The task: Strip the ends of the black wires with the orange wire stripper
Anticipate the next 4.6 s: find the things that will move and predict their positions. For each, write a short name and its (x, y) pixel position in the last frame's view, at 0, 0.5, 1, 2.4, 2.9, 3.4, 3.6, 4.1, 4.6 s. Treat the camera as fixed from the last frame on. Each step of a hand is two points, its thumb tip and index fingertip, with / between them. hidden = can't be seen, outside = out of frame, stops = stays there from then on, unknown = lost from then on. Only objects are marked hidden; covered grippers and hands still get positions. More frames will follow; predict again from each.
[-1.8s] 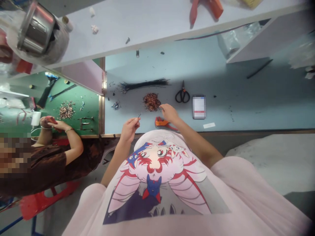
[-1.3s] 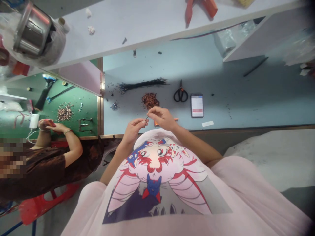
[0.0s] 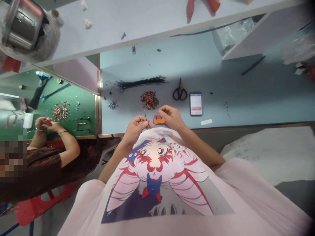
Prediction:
orange wire stripper: (159, 120) (159, 120) (159, 120) (137, 125) (148, 109) (138, 110) (137, 109) (136, 113) (129, 121)
short black wire piece: (147, 120) (150, 125) (150, 125) hidden (120, 117) (117, 110) (116, 112) (112, 120) (110, 122)
left hand: (149, 122)/(147, 123) (152, 127)/(150, 126) (151, 127)/(151, 127) unknown
right hand: (159, 111)/(158, 114) (151, 119)/(152, 120) (154, 117)/(157, 120) (142, 127)/(138, 120) (148, 117)/(146, 113) (133, 123)/(134, 112) (134, 126)/(132, 112) (138, 132)/(130, 121) (128, 138)/(123, 128)

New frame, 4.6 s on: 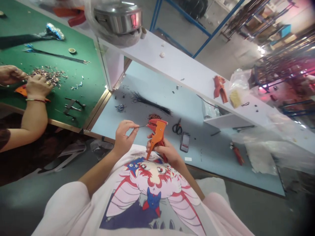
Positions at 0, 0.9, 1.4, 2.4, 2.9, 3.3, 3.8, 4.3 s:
left hand: (137, 128)/(138, 128) (139, 128)/(143, 127) (140, 128)/(143, 126) (141, 127)/(145, 126) (140, 128)/(144, 126) stops
right hand: (153, 149)/(150, 138) (152, 152)/(148, 140) (154, 152)/(148, 141) (153, 149)/(151, 144) (152, 149)/(150, 144) (153, 150)/(150, 144) (152, 149)/(149, 144) (149, 149)/(150, 148)

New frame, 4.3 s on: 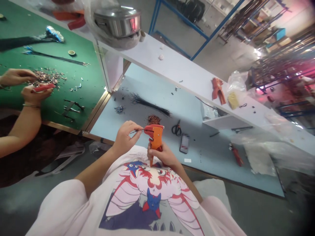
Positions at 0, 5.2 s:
orange wire stripper: (157, 137) (141, 139)
left hand: (141, 131)/(143, 130) (137, 134)/(137, 137)

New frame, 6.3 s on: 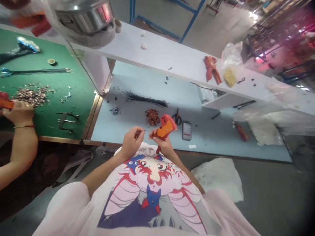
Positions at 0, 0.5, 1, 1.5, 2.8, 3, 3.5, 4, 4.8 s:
orange wire stripper: (165, 128) (173, 135) (168, 137) (165, 134) (161, 130) (163, 133) (165, 132) (176, 135) (175, 132)
short black wire piece: (145, 130) (151, 141) (153, 143) hidden (153, 135) (156, 138) (160, 134) hidden hidden
left hand: (144, 132)/(143, 133) (152, 141)/(154, 141) (152, 145)/(152, 147) (152, 146)/(152, 146) (154, 134)/(152, 135) (158, 137)/(154, 137) (161, 133)/(158, 134) (154, 131)/(153, 122) (155, 128)/(154, 120)
right hand: (154, 138)/(156, 135) (158, 139)/(160, 137) (156, 143)/(158, 141) (153, 143)/(154, 142) (152, 138)/(153, 138) (154, 139)/(156, 141) (158, 134)/(159, 136) (170, 135)/(171, 135) (169, 132)/(171, 133)

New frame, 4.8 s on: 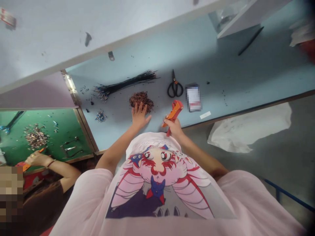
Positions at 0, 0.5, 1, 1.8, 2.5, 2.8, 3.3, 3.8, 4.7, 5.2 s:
orange wire stripper: (173, 113) (171, 113) (171, 112) (163, 120) (147, 142) (147, 142) (148, 146) (149, 142) (153, 139) (143, 139)
short black wire piece: hidden hidden hidden (144, 118) (139, 153) (139, 151) (140, 153) (141, 151) (139, 150) (137, 149)
left hand: (150, 115)/(146, 104) (140, 102)/(135, 97) (136, 100)/(133, 98) (144, 120)/(145, 121) (144, 157)/(140, 151) (140, 153)/(141, 151) (141, 153)/(144, 151) (140, 152)/(142, 150) (137, 153)/(138, 154) (137, 152)/(139, 151)
right hand: (164, 120)/(167, 118) (163, 121)/(165, 119) (163, 119)/(165, 118) (155, 129)/(157, 127) (141, 153)/(143, 151) (140, 154)/(142, 150) (140, 155)/(143, 153) (142, 152)/(144, 151) (144, 150)/(146, 145) (136, 150)/(139, 148)

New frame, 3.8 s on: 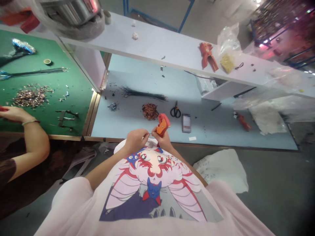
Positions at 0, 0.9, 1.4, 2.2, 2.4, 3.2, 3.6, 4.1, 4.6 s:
orange wire stripper: (162, 125) (165, 124) (158, 121) (157, 125) (159, 121) (166, 122) (156, 121) (155, 126) (155, 126)
short black wire piece: (150, 134) (149, 132) (146, 131) (148, 130) (145, 129) (138, 116) (142, 116) (143, 118) (146, 127)
left hand: (148, 135)/(148, 137) (146, 134)/(146, 136) (145, 135)/(146, 136) (146, 132)/(147, 134) (144, 131)/(145, 133) (137, 120)/(137, 120) (142, 119)/(141, 117) (140, 120)/(140, 120) (144, 129)/(144, 131)
right hand: (153, 133)/(153, 134) (154, 132)/(156, 130) (148, 130)/(150, 129) (150, 128)/(153, 128) (153, 127)/(157, 124) (159, 133)/(161, 125) (155, 132)/(150, 126) (159, 139)/(147, 133) (159, 140)/(148, 135)

